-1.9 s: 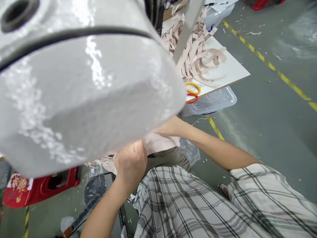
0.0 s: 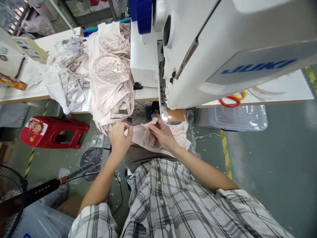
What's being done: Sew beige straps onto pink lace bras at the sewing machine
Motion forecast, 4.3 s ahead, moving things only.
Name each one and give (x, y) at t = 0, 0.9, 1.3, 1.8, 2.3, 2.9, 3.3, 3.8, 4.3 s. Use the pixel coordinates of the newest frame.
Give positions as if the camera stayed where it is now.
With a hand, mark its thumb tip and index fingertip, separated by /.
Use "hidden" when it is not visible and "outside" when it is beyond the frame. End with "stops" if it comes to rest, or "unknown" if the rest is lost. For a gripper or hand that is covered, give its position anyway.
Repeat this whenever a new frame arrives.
pink lace bra: (156, 138) (179, 133) (183, 137) (175, 137) (176, 135) (175, 133) (174, 132) (175, 136) (185, 136)
red and yellow scissors: (231, 100) (231, 100) (226, 89) (237, 115) (176, 140) (175, 142) (171, 141) (203, 129) (227, 89)
left hand: (137, 129)/(135, 130) (157, 128)/(158, 133) (161, 129)/(159, 135) (155, 126)/(157, 129) (163, 129)/(165, 134) (162, 125)/(162, 129) (157, 125)/(158, 130) (150, 124)/(152, 121) (166, 130)/(161, 133)
right hand: (148, 125)/(148, 124) (162, 132)/(158, 132) (232, 89)/(233, 78) (232, 119)/(235, 110) (179, 146)/(178, 134) (177, 149)/(177, 136) (174, 144)/(172, 134) (206, 132)/(206, 124) (233, 95)/(232, 87)

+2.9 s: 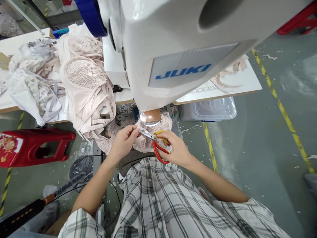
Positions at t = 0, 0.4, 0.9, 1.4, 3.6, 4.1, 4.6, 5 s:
pink lace bra: (153, 134) (152, 133) (154, 137) (162, 136) (165, 122) (160, 124) (152, 126) (152, 127)
red and yellow scissors: (157, 142) (154, 141) (183, 126) (201, 86) (201, 95) stops
left hand: (140, 128)/(141, 132) (136, 129)/(138, 133) (129, 129)/(131, 125) (145, 133)/(141, 136) (151, 117)/(149, 116) (147, 118)/(147, 118) (140, 120)/(142, 119) (136, 120)/(138, 120)
right hand: (158, 149)/(156, 137) (155, 145)/(152, 135) (182, 129)/(182, 121) (199, 93)/(199, 86) (155, 92)/(158, 91) unknown

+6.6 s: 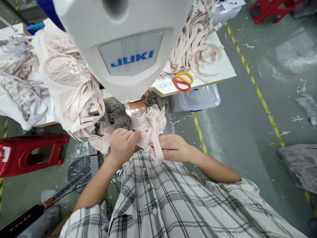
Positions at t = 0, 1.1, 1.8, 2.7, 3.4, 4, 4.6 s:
pink lace bra: (149, 131) (146, 138) (168, 143) (154, 134) (148, 135) (155, 133) (149, 132)
beige strap: hidden hidden hidden hidden (210, 67) (204, 1) (202, 56)
left hand: (138, 136)/(139, 135) (139, 145)/(142, 147) (163, 130)/(154, 138) (141, 126)/(136, 136) (139, 127)/(137, 138) (144, 125)/(137, 136) (141, 123)/(138, 135)
right hand: (159, 156)/(155, 156) (182, 124)/(182, 126) (186, 53)/(185, 56) (194, 60)/(199, 59) (204, 68)/(204, 70) outside/(201, 9) (201, 48)/(191, 55)

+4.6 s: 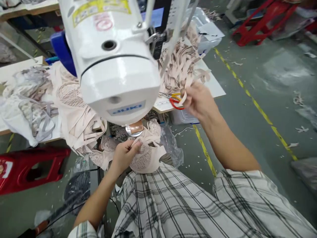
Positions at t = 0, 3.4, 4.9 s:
pink lace bra: (148, 151) (146, 141) (147, 137)
left hand: (139, 142)/(137, 153) (135, 129)/(136, 126) (131, 134)/(132, 128)

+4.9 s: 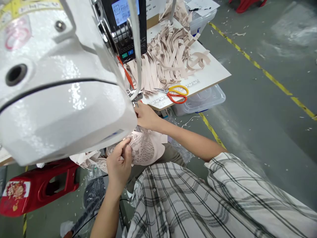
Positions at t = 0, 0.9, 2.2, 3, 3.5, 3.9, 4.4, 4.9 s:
pink lace bra: (146, 147) (149, 144) (150, 141) (148, 142) (145, 145) (142, 146) (159, 150) (162, 150)
beige strap: hidden hidden hidden hidden hidden hidden (145, 139) (155, 156)
left hand: (128, 147)/(129, 139) (145, 149)/(139, 136) (142, 143)/(137, 130) (135, 147)/(126, 137) (119, 139)/(124, 138) (114, 140)/(123, 141) (139, 152)/(140, 157) (147, 151)/(151, 154)
right hand: (127, 118)/(125, 116) (130, 119)/(130, 119) (131, 115)/(129, 115) (137, 119)/(138, 118) (137, 131)/(140, 127) (136, 135)/(140, 128) (149, 145)/(148, 144) (156, 165)/(158, 163)

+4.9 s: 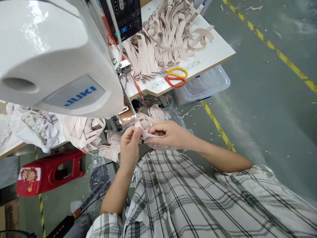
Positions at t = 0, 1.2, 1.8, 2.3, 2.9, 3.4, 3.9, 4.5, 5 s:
pink lace bra: (154, 127) (137, 150) (135, 141) (138, 140) (127, 143) (116, 144) (121, 141) (130, 135) (131, 133)
beige strap: (147, 133) (82, 156) (89, 155) (127, 142) hidden hidden hidden hidden hidden
left hand: (139, 128)/(143, 132) (50, 147)/(52, 152) (46, 157)/(50, 157) (126, 143)/(129, 147) (132, 153)/(141, 146) (122, 148)/(127, 155) (118, 143)/(124, 145) (129, 138)/(131, 133) (133, 141)/(134, 139)
right hand: (148, 141)/(150, 140) (148, 149)/(151, 149) unknown

